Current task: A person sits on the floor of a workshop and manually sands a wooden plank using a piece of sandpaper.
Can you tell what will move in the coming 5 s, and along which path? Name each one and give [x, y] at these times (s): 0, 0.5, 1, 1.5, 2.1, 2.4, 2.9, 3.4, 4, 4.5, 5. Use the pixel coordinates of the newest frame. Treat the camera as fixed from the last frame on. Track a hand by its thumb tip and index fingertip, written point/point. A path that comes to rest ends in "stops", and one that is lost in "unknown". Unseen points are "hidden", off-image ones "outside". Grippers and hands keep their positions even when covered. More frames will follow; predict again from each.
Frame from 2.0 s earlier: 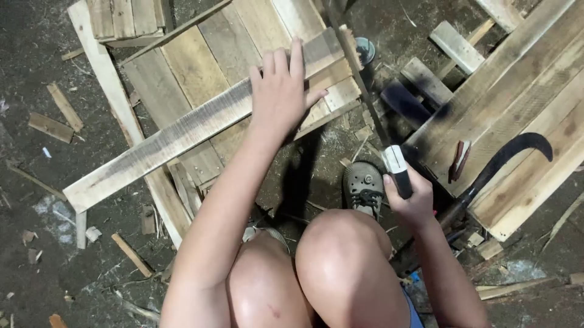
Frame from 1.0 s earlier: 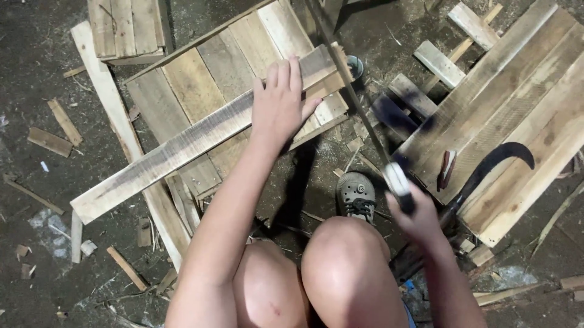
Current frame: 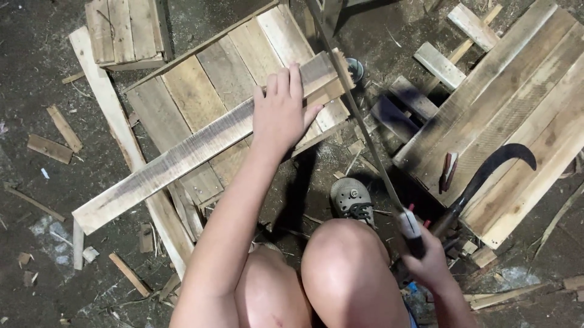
hand saw with black and white handle: [376, 156] [382, 160] [375, 143] [362, 113] [361, 116] [368, 127] [383, 154] [387, 161] [391, 167] [383, 144] [365, 115]
right hand: [402, 250]/[401, 224] [412, 254]/[410, 229] [395, 231]/[395, 212] [382, 197]/[387, 190] [385, 203]/[389, 182] [391, 213]/[394, 209] [412, 250]/[415, 222] [409, 250]/[411, 232] [413, 260]/[417, 238] [404, 237]/[406, 220] [381, 200]/[389, 198]

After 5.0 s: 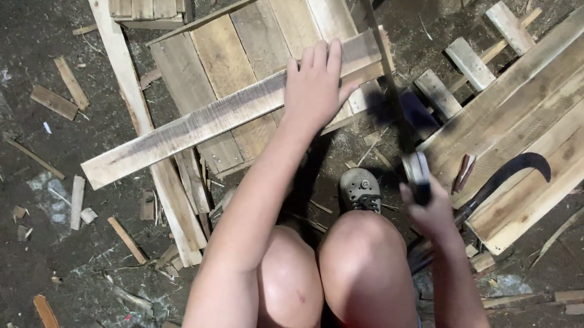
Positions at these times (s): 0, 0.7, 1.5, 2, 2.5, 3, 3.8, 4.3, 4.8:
hand saw with black and white handle: [397, 102] [412, 143] [420, 147] [415, 150] [399, 105] [399, 106] [396, 107] [386, 69] [394, 107]
right hand: [402, 192]/[410, 190] [422, 237]/[424, 229] [432, 243]/[436, 229] [425, 244]/[436, 217] [406, 198]/[412, 196] [406, 194]/[411, 188] [403, 198]/[407, 189] [397, 167]/[396, 152] [404, 197]/[407, 186]

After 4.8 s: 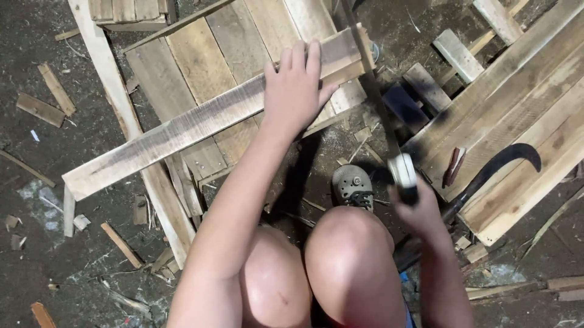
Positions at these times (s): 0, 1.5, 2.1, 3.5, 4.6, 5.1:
hand saw with black and white handle: [380, 105] [382, 98] [389, 108] [383, 91] [406, 153] [390, 120]
right hand: [391, 194]/[394, 183] [395, 190]/[399, 171] [402, 202]/[405, 196] [393, 183]/[399, 170] [420, 249]/[421, 235] [405, 218]/[403, 201]

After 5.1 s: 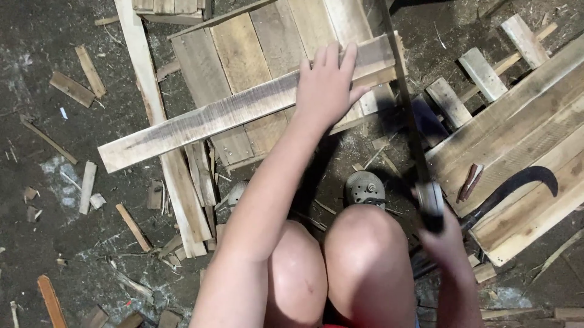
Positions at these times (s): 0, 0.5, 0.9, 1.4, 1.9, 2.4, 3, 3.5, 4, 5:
hand saw with black and white handle: [413, 129] [411, 94] [429, 163] [415, 133] [406, 96] [418, 142] [424, 159] [404, 109] [413, 134] [403, 91]
right hand: [421, 227]/[420, 211] [415, 182]/[419, 175] [437, 262]/[439, 254] [420, 226]/[419, 209] [408, 183]/[413, 181] [422, 236]/[424, 204] [430, 254]/[432, 241] [406, 197]/[410, 190] [425, 235]/[425, 216] [405, 187]/[405, 166]

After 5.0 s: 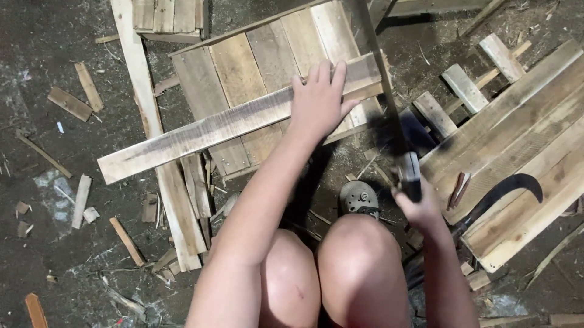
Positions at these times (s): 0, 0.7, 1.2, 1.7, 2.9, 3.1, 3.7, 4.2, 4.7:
hand saw with black and white handle: [391, 105] [392, 106] [399, 131] [417, 175] [398, 116] [420, 173] [404, 149] [392, 110] [398, 119]
right hand: [397, 196]/[395, 175] [396, 196]/[402, 190] [412, 227]/[405, 194] [432, 274]/[428, 255] [405, 210]/[402, 180] [431, 277]/[427, 261] [421, 247]/[408, 213] [403, 199]/[397, 173] [400, 207]/[396, 183]

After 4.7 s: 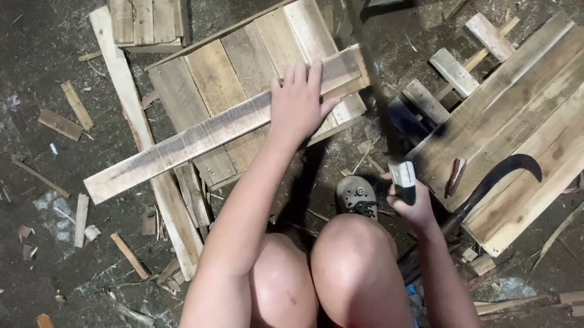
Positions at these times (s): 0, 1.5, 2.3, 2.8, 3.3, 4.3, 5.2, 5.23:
long narrow wooden plank: [224, 127] [218, 112] [218, 112] [218, 112] [218, 112] [214, 124] [218, 118] [218, 117]
hand saw with black and white handle: [383, 113] [444, 155] [459, 156] [458, 144] [429, 130] stops
short wide wooden board: [336, 93] [335, 78] [341, 62] [328, 65] [315, 79] stops
folded reddish-brown sandpaper: [455, 177] [455, 177] [455, 177] [455, 177] [455, 176] [304, 21] [295, 27] [302, 15]
left hand: [342, 96]/[313, 59] [351, 102]/[324, 67] [342, 62]/[341, 22] [316, 78]/[307, 57] [212, 144]/[182, 123] [224, 99]/[190, 81] [249, 113]/[215, 95] [249, 112]/[216, 94]
right hand: [391, 202]/[386, 178] [419, 227]/[426, 221] [427, 226]/[437, 218] [400, 200]/[424, 198] [446, 186]/[465, 179] [298, 27]/[295, 18] [286, 57]/[284, 43] [290, 52]/[286, 39]

